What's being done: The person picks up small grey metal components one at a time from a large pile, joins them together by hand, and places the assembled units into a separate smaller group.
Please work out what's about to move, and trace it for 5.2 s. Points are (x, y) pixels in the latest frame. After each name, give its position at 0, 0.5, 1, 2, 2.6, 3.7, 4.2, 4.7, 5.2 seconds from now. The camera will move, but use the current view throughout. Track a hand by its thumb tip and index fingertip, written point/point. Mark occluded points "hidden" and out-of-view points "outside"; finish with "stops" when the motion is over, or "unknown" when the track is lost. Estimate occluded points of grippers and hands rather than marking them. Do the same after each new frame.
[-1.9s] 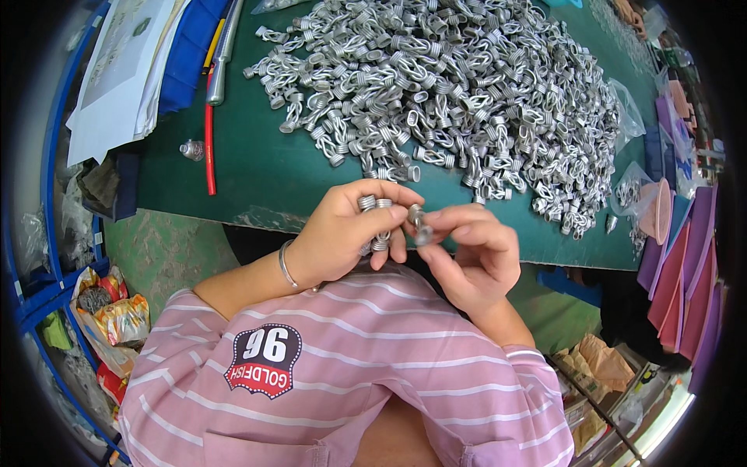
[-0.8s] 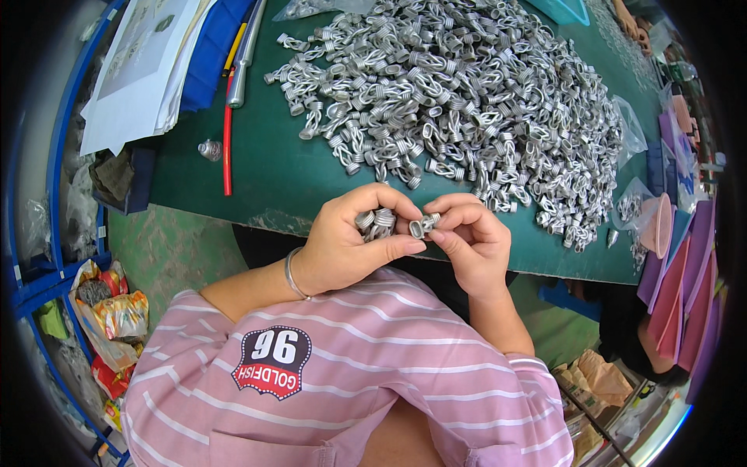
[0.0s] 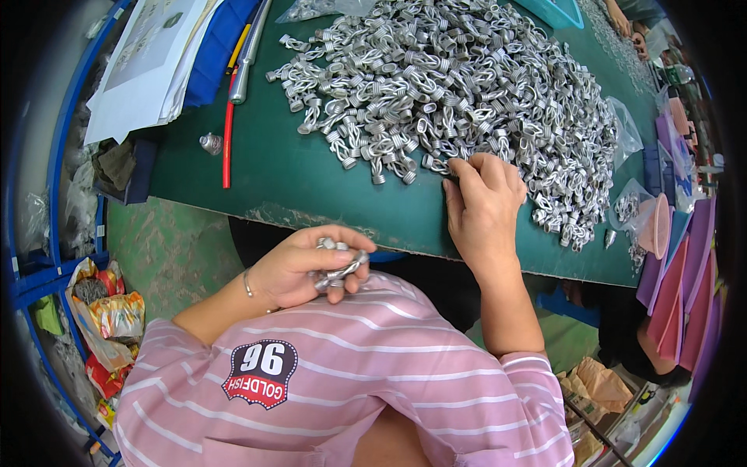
grey metal component: hidden (441, 207) (427, 225) (377, 211) (373, 221) (356, 196) hidden hidden hidden
grey metal component: hidden hidden hidden (446, 172) (415, 224) hidden hidden hidden hidden
grey metal component: hidden hidden hidden hidden hidden (416, 164) (414, 210) (418, 210) (350, 229)
left hand: (345, 252)/(369, 247) (368, 222)/(372, 217) (394, 231)/(401, 228) (411, 216)/(409, 204) (414, 241)/(414, 217) (380, 196)/(382, 186) (400, 222)/(403, 201) (399, 212)/(412, 200) (364, 181)/(370, 187)
right hand: (460, 181)/(460, 167) (461, 216)/(451, 209) (446, 233)/(471, 209) (459, 183)/(465, 171) (427, 227)/(433, 226) (420, 173)/(428, 160) (434, 211)/(423, 197) (423, 228)/(465, 204) (419, 190)/(424, 178)

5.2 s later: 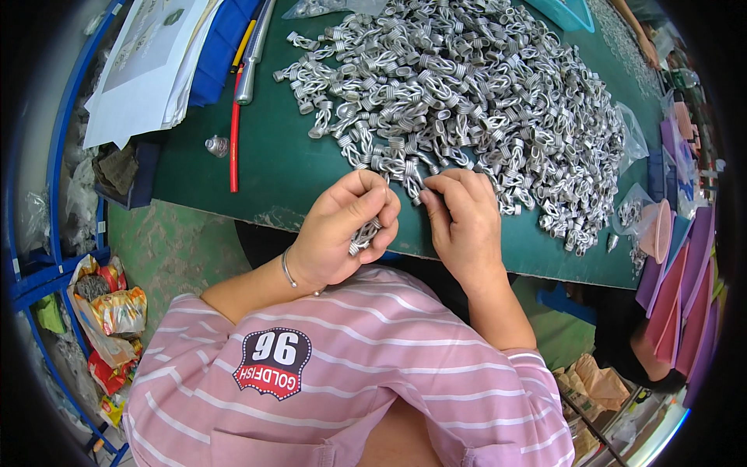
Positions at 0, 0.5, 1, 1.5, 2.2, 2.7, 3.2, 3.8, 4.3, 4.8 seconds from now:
grey metal component: (413, 190) (420, 216) (433, 218) (342, 219) hidden hidden hidden hidden hidden hidden
grey metal component: hidden (412, 177) (412, 177) (409, 193) (430, 225) (360, 287) hidden hidden hidden hidden
bunch of grey metal components: (369, 229) (379, 211) (377, 213) (345, 210) (383, 228) (344, 281) hidden hidden hidden hidden
grey metal component: hidden hidden hidden hidden hidden hidden (436, 195) (427, 232) (424, 235) (374, 231)
left hand: (377, 189)/(383, 195) (412, 222)/(413, 201) (408, 214)/(419, 199) (357, 177)/(371, 173) (418, 238)/(422, 217) (363, 263)/(386, 258) (376, 204)/(383, 201) (403, 251)/(412, 232) (407, 245)/(417, 222) (371, 204)/(400, 201)
right hand: (429, 195)/(435, 184) (442, 227)/(437, 217) (438, 239)/(480, 219) (409, 212)/(425, 194) (443, 230)/(451, 211) (444, 189)/(447, 174) (452, 211)/(457, 203) (450, 241)/(452, 216) (433, 248)/(456, 221) (440, 219)/(444, 209)

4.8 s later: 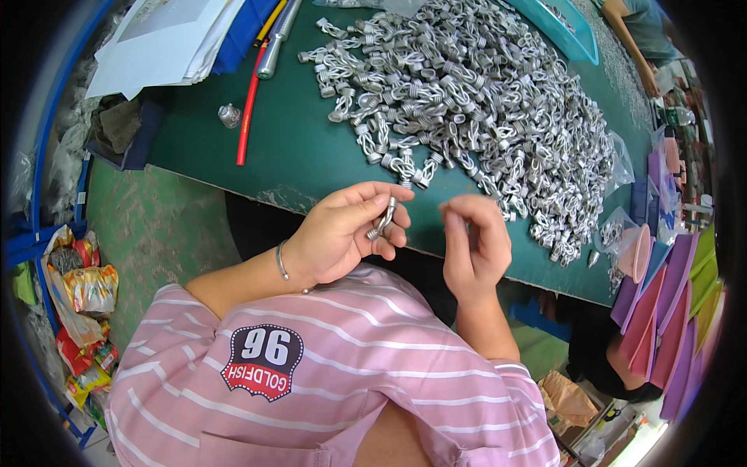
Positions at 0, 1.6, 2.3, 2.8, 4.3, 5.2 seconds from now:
grey metal component: (382, 219) (355, 190) hidden hidden hidden hidden
grey metal component: hidden (421, 177) (420, 211) (336, 189) hidden hidden
bunch of grey metal components: hidden (370, 184) (374, 203) (337, 212) (337, 240) hidden
left hand: (382, 193)/(409, 194) (388, 188)/(393, 174) (401, 208)/(413, 195) (358, 188)/(365, 173) (350, 222)/(357, 219) (417, 219)/(419, 208)
right hand: (445, 215)/(452, 206) (430, 196)/(440, 179) (422, 226)/(465, 210) (401, 196)/(411, 179) (415, 194)/(410, 173) (445, 233)/(473, 212)

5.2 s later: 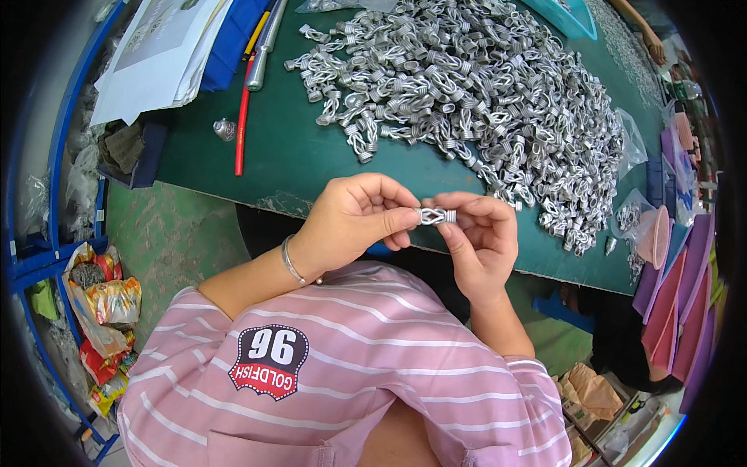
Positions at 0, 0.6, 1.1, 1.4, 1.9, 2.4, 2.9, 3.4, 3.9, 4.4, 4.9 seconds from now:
grey metal component: (434, 216) (418, 211) (405, 207) (395, 208) hidden hidden hidden hidden hidden hidden hidden
grey metal component: hidden hidden (443, 199) (440, 210) (412, 218) hidden hidden hidden hidden hidden hidden
grey metal component: hidden hidden (479, 184) (479, 184) (479, 184) (442, 199) (440, 215) (394, 202) hidden hidden hidden
grey metal component: hidden hidden hidden hidden hidden hidden hidden hidden hidden (434, 220) (416, 241)
bunch of grey metal components: hidden hidden hidden hidden (395, 227) (393, 206) (389, 207) (385, 216) (383, 218) (392, 215) (388, 243)
left hand: (411, 216)/(415, 204) (410, 204)/(415, 211) (424, 210)/(427, 188) (422, 218)/(427, 200) (405, 190)/(429, 206) (420, 216)/(421, 199) (418, 221)/(424, 204) (393, 187)/(405, 184) (395, 178)/(396, 187) (428, 234)/(428, 211) (413, 213)/(428, 215)
right hand: (444, 228)/(470, 204) (471, 179)/(479, 163) (450, 217)/(458, 202) (448, 220)/(461, 205) (435, 240)/(447, 227) (453, 213)/(459, 195) (440, 236)/(480, 220) (480, 211)/(496, 194) (452, 185)/(458, 170) (439, 229)/(452, 215) (431, 269)/(443, 258)

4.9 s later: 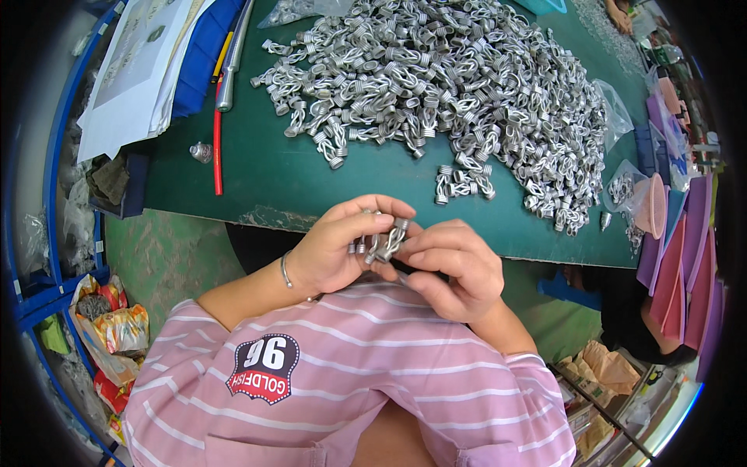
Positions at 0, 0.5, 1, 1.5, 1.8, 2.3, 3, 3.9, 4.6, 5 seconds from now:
grey metal component: hidden (461, 196) (444, 216) (405, 232) (375, 209) (373, 211) (378, 238) hidden hidden hidden
grey metal component: (444, 184) (444, 184) (444, 184) (444, 184) (444, 174) (420, 213) (409, 221) hidden hidden hidden
left hand: (388, 211)/(405, 212) (349, 208)/(358, 205) (391, 290)/(408, 260) (401, 215)/(412, 216) (391, 212)/(393, 213) (411, 234)/(407, 197) (397, 210)/(416, 200) (405, 225)/(407, 208) (401, 218)/(410, 203) (387, 216)/(396, 202)
right hand: (411, 265)/(420, 253) (457, 202)/(464, 190) (461, 225)/(468, 212) (421, 265)/(437, 247) (448, 194)/(456, 184) (426, 233)/(431, 223) (412, 243)/(434, 225) (428, 236)/(437, 219) (421, 238)/(454, 218) (477, 195)/(489, 180)

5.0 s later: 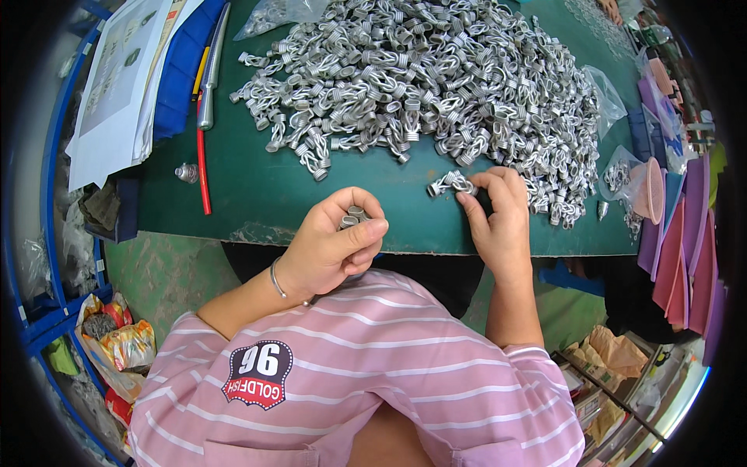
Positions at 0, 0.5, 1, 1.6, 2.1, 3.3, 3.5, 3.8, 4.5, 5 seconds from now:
grey metal component: (463, 184) (403, 232) (390, 236) hidden hidden hidden hidden hidden hidden hidden
bunch of grey metal components: (354, 217) (368, 227) (369, 235) (364, 233) (283, 279) hidden hidden hidden hidden hidden
grey metal component: hidden hidden hidden (406, 225) (631, 143) hidden hidden hidden hidden hidden
grey metal component: (442, 184) (442, 184) (442, 184) (442, 184) (442, 184) (441, 196) (440, 199) (399, 220) (388, 217) (358, 208)
left hand: (374, 226)/(383, 210) (399, 242)/(399, 217) (385, 216)/(401, 205) (390, 218)/(397, 214) (300, 280)/(305, 281) (361, 245)/(363, 233) (338, 286)/(349, 270) (386, 240)/(390, 211) (378, 209)/(402, 208) (384, 222)/(384, 186)
right hand: (468, 195)/(479, 180) (418, 236)/(417, 222) (413, 255)/(425, 242) (402, 238)/(410, 219) (641, 142)/(645, 142) (440, 192)/(440, 176) (462, 188)/(454, 178) (422, 228)/(423, 217) (399, 255)/(394, 252) (471, 173)/(485, 159)

